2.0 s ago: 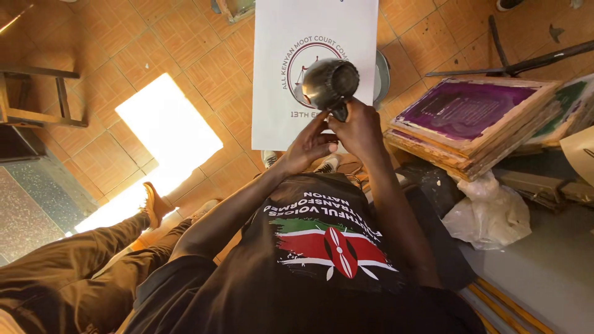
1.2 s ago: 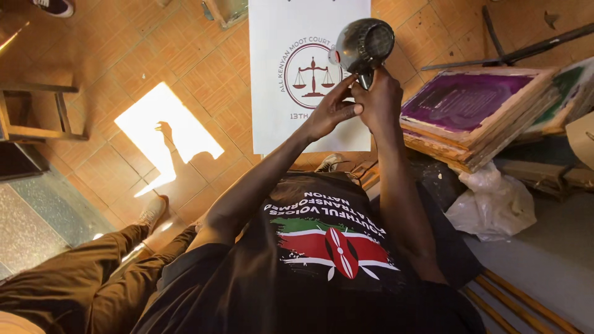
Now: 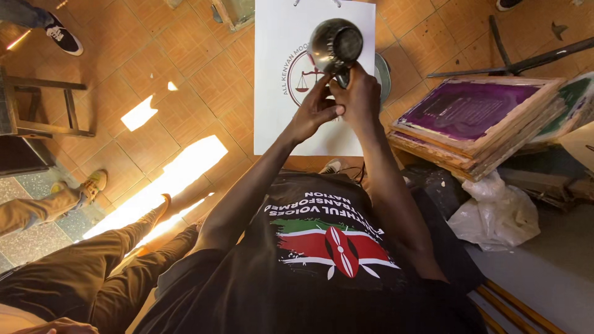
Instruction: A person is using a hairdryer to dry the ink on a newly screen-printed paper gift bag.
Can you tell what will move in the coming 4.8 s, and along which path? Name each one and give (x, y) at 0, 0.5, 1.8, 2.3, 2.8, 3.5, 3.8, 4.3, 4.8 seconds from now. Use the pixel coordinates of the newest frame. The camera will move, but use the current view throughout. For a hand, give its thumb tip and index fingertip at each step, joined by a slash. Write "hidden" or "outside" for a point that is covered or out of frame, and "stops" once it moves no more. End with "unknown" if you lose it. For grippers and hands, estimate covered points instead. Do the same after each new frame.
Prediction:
black hairdryer: (335, 46) (337, 85) (463, 94) (440, 63) (380, 50) (341, 90) (316, 79) (319, 38) (377, 45)
left hand: (344, 108)/(336, 68) (342, 157)/(333, 108) (426, 153)/(435, 101) (424, 138)/(417, 85) (388, 113)/(374, 77) (360, 149)/(353, 107) (341, 140)/(327, 100) (336, 93)/(324, 61) (384, 100)/(380, 68)
right hand: (334, 83)/(342, 76) (329, 113)/(338, 116) (420, 112)/(436, 103) (412, 99)/(421, 88) (374, 87)/(381, 82) (343, 124)/(355, 121) (320, 112)/(331, 110) (319, 75)/(330, 73) (372, 83)/(379, 72)

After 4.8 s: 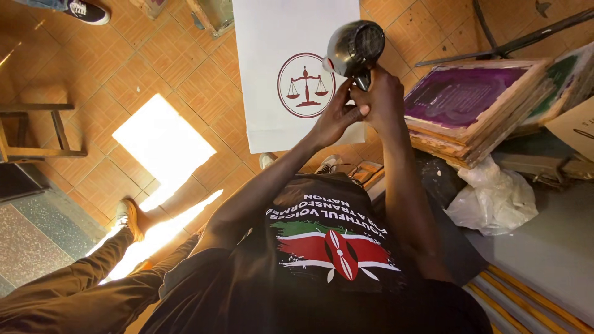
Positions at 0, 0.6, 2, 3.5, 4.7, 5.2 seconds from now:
black hairdryer: (355, 50) (329, 96) (333, 88) (346, 94) (341, 74) (418, 85)
left hand: (366, 106)/(361, 72) (353, 163)/(340, 115) (357, 155)/(336, 108) (369, 148)/(355, 113) (348, 120)/(330, 104) (404, 137)/(392, 101)
right hand: (354, 88)/(361, 76) (333, 129)/(344, 125) (332, 119)/(344, 117) (346, 124)/(360, 124) (317, 109)/(321, 96) (379, 107)/(397, 92)

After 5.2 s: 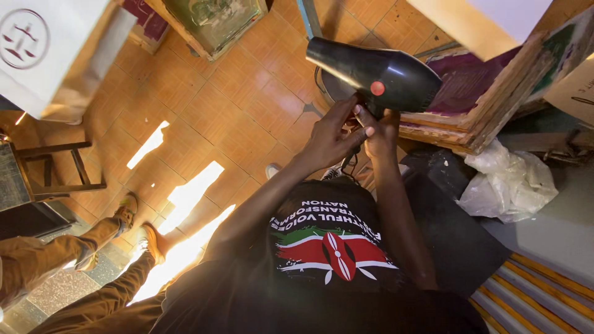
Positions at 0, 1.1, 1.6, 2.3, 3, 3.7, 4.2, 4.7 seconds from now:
black hairdryer: (381, 77) (331, 65) (295, 95) (247, 98) (242, 59) (315, 74) (271, 101) (256, 60)
left hand: (372, 129)/(359, 96) (351, 115)/(335, 85) (322, 135)/(315, 109) (279, 131)/(270, 109) (267, 93)/(266, 79) (333, 119)/(326, 94) (297, 139)/(293, 119) (276, 106)/(264, 78)
right hand: (348, 103)/(363, 87) (330, 101)/(340, 94) (303, 126)/(321, 125) (261, 129)/(275, 121) (259, 92)/(264, 83) (314, 110)/(331, 104) (277, 133)/(291, 127) (268, 94)/(275, 91)

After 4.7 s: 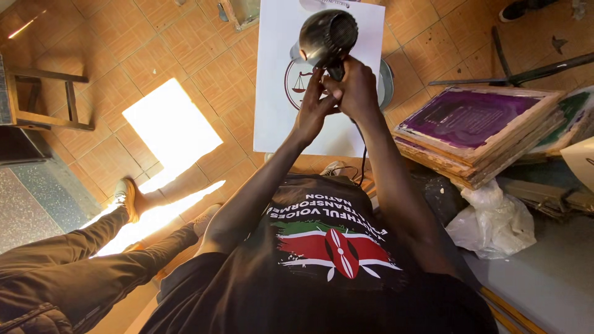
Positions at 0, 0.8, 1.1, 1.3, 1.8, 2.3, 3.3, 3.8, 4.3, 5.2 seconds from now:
black hairdryer: (328, 40) (378, 84) (340, 93) (333, 89) (346, 78) (353, 54) (366, 48) (383, 70) (348, 92) (407, 83)
left hand: (340, 92)/(328, 61) (381, 145)/(387, 122) (353, 152)/(356, 121) (345, 146)/(349, 120) (358, 137)/(355, 109) (365, 118)/(355, 81) (379, 107)/(354, 85) (396, 130)/(378, 106) (374, 142)/(357, 121) (398, 120)/(394, 101)
right hand: (326, 78)/(333, 76) (372, 118)/(382, 117) (342, 123)/(352, 121) (331, 120)/(344, 120) (342, 108)/(354, 109) (347, 88)/(356, 84) (355, 87)/(364, 86) (374, 106)/(386, 107) (353, 122)/(364, 120) (376, 111)/(379, 102)

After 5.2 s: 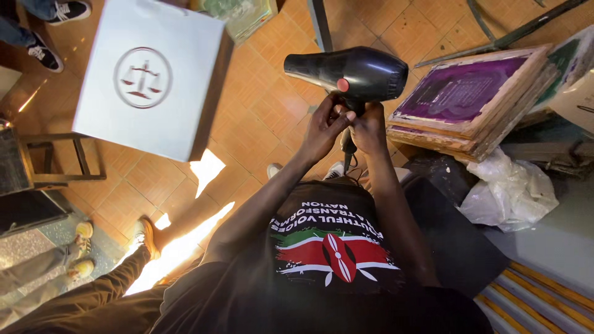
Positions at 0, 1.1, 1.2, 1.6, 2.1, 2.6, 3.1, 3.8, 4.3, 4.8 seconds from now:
black hairdryer: (355, 74) (410, 68) (403, 63) (361, 74) (302, 84) (319, 40) (369, 77) (295, 76) (336, 40) (356, 86)
left hand: (353, 111)/(349, 94) (406, 117)/(394, 87) (403, 107)/(389, 81) (324, 104)/(323, 100) (251, 107)/(250, 105) (257, 102)/(260, 99) (276, 97)/(278, 95) (243, 110)/(244, 107) (248, 111)/(251, 108) (256, 108)/(256, 106)
right hand: (332, 107)/(335, 98) (382, 102)/(386, 95) (383, 94)/(391, 91) (359, 108)/(367, 103) (308, 112)/(318, 111) (310, 72)/(328, 66) (368, 115)/(375, 108) (295, 106)/(309, 102) (326, 74)/(344, 69) (351, 118)/(365, 116)

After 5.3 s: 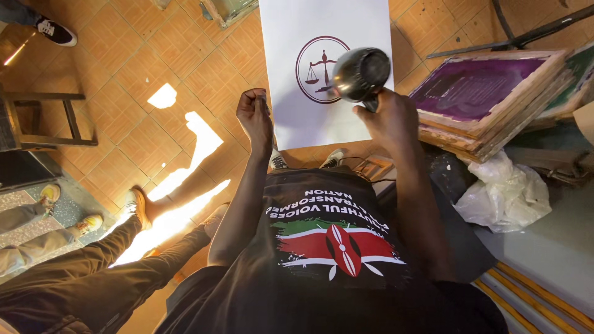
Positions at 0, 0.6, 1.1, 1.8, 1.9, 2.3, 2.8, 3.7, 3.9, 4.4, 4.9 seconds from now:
black hairdryer: (361, 76) (365, 62) (336, 35) (367, 57) (371, 67) (315, 55) (384, 49) (312, 41) (344, 29) (375, 88) (334, 45)
left hand: (263, 94)/(266, 93) (264, 95)/(269, 94) (269, 94)/(273, 93) (267, 94)/(266, 89) (266, 93)/(260, 82) (249, 74)/(246, 66) (276, 61)/(266, 45) (227, 91)/(232, 85) (235, 79)/(236, 74) (324, 100)/(303, 62) (248, 100)/(228, 82)
right hand: (356, 110)/(370, 107) (360, 99)/(371, 95) (332, 75)/(344, 71) (359, 93)/(375, 91) (365, 100)/(377, 98) (312, 89)/(327, 86) (368, 87)/(379, 81) (305, 76)/(320, 70) (331, 66)/(347, 60) (362, 121)/(379, 120) (325, 79)/(342, 73)

